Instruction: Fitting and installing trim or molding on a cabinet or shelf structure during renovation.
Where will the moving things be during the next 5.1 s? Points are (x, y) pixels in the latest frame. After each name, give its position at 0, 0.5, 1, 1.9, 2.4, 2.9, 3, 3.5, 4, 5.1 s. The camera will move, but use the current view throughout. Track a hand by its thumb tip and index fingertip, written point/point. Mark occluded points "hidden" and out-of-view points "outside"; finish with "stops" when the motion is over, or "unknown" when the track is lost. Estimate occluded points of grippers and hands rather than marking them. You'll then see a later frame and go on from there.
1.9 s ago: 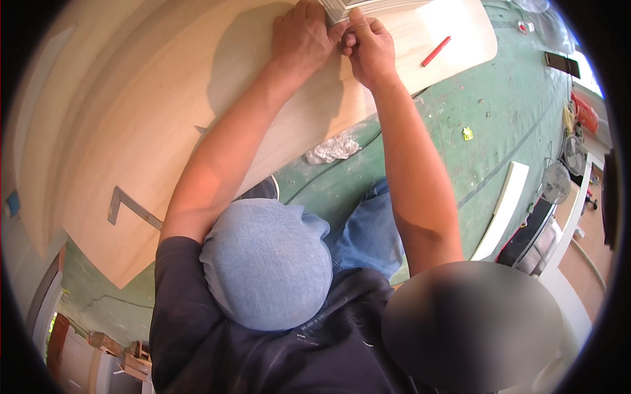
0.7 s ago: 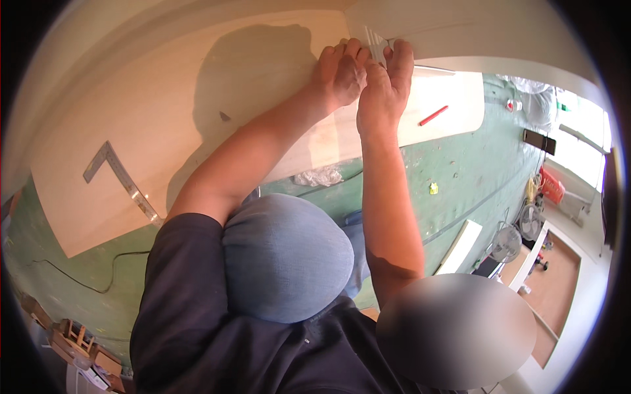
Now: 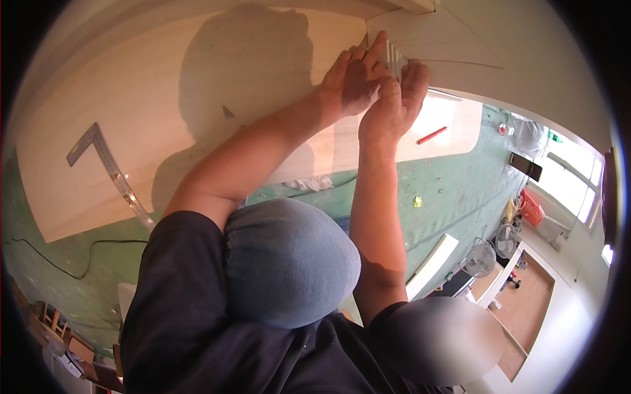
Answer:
notched angled molding piece, white with gray back: (444, 49) (444, 49) (444, 49) (444, 49) (417, 36) stops
small ridged white molding piece: (394, 59) (392, 57) (393, 56) (395, 56) (398, 65) (399, 66) stops
rectangular molding piece, white with gray back: (444, 95) (442, 93) (443, 93) (448, 94) (428, 90) stops
left hand: (385, 87)/(380, 81) (379, 83)/(375, 74) (383, 85)/(372, 79) (379, 82)/(385, 62) (386, 86)/(379, 57) (387, 83)/(381, 32) stops
right hand: (387, 76)/(412, 58) (385, 73)/(411, 57) (391, 73)/(409, 58) (396, 63)/(417, 53) (465, 64)/(455, 18) (454, 51)/(435, 13) (456, 53)/(435, 12) (458, 38)/(435, 11) (458, 38)/(447, 19) (459, 55)/(455, 27)

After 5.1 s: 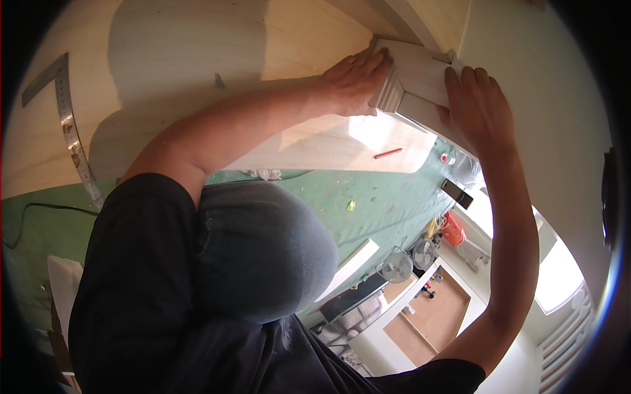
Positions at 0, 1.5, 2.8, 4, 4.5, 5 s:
left hand: (375, 107)/(387, 57) (373, 112)/(387, 58) (390, 92)/(388, 57) (397, 99)/(389, 55) (391, 81)/(382, 51) (378, 73)/(368, 68)
right hand: (448, 104)/(457, 83) (445, 105)/(457, 63) (449, 103)/(458, 75) (451, 106)/(458, 84) (449, 108)/(464, 79) (451, 86)/(457, 76)

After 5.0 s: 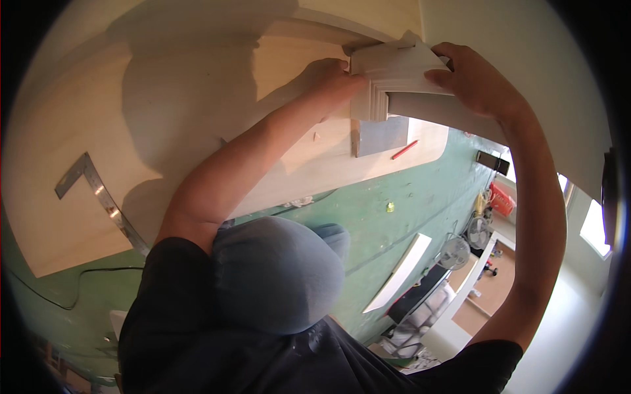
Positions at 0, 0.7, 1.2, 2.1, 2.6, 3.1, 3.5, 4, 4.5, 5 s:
notched angled molding piece, white with gray back: (396, 67) (340, 89) (279, 183) (227, 182) stops
small ridged white molding piece: (371, 104) (371, 104) (371, 104) (371, 101) (382, 93) (386, 94) (377, 92) (368, 87) (369, 92) (302, 98)
left hand: (366, 82)/(357, 79) (307, 63)/(318, 71) (282, 156)/(294, 134) (352, 121)/(335, 77) (376, 120)/(362, 60) (379, 125)/(372, 68) (363, 113)/(367, 81) (356, 113)/(361, 75) (354, 107)/(367, 64) (284, 111)/(301, 65)
right hand: (431, 73)/(436, 59) (376, 136)/(381, 114) (290, 259)/(303, 236) (337, 225)/(340, 222) (341, 228)/(340, 225) (340, 231)/(339, 227) (341, 231)/(339, 227) (341, 231)/(340, 227) (342, 230)/(341, 227) (339, 225)/(339, 222)

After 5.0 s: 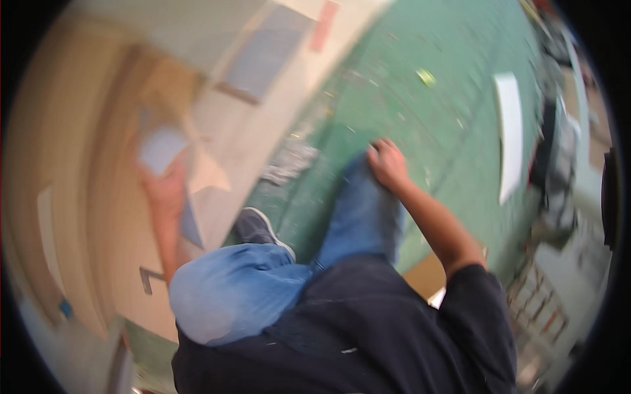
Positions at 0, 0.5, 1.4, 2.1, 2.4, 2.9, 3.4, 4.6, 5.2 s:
small ridged white molding piece: (162, 146) (170, 184) (185, 197) stops
green and yellow utility knife: hidden (403, 184) (192, 100) (154, 87) (159, 86) (156, 89) (141, 94) (145, 83) (154, 86)
left hand: (176, 155)/(140, 136) (166, 216)/(157, 180) (183, 135)/(181, 110) (151, 121)/(151, 101) (161, 121)/(159, 99) (152, 129)/(149, 104) (152, 130)/(143, 111) (150, 114)/(143, 89) (150, 109)/(145, 97)
right hand: (372, 149)/(375, 144) (418, 180)/(425, 176) (193, 103)/(198, 82) (158, 91)/(168, 71) (164, 89)/(177, 68) (164, 94)/(179, 73) (142, 102)/(170, 73) (145, 77)/(171, 60) (148, 68)/(164, 54)

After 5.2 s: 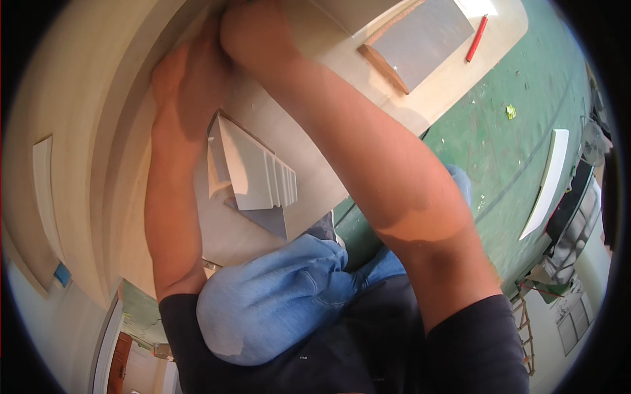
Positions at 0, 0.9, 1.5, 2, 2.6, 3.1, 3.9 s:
green and yellow utility knife: (263, 11) (280, 26) (307, 4) outside (304, 14) (369, 82) (475, 170)
left hand: (228, 44)/(222, 28) (266, 87)/(248, 69) (280, 71)/(280, 47) (279, 79)/(284, 49) (255, 79)/(256, 56) (290, 43)/(298, 15) (281, 29)/(277, 18)
right hand: outside (272, 34)/(287, 26) (303, 23)/(311, 1) (302, 19)/outside (312, 36)/(311, 2) (368, 104)/(376, 54) (467, 177)/(479, 164)

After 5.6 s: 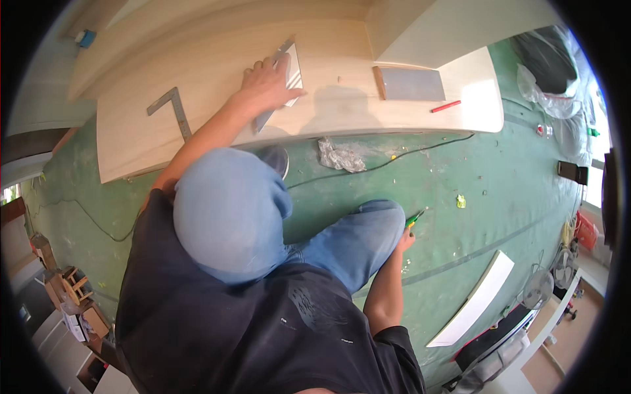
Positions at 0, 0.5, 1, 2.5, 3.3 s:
small ridged white molding piece: (292, 74) (322, 63) (369, 41) (375, 41) (376, 37)
left hand: (295, 82)/(280, 55) (332, 69)/(315, 42) (385, 39)/(368, 37) (368, 64)/(369, 25) (377, 58)/(369, 28)
right hand: (407, 226)/(412, 231) (401, 251)/(411, 250) (395, 211)/(406, 208) (397, 212)/(404, 209) (397, 214)/(402, 211)

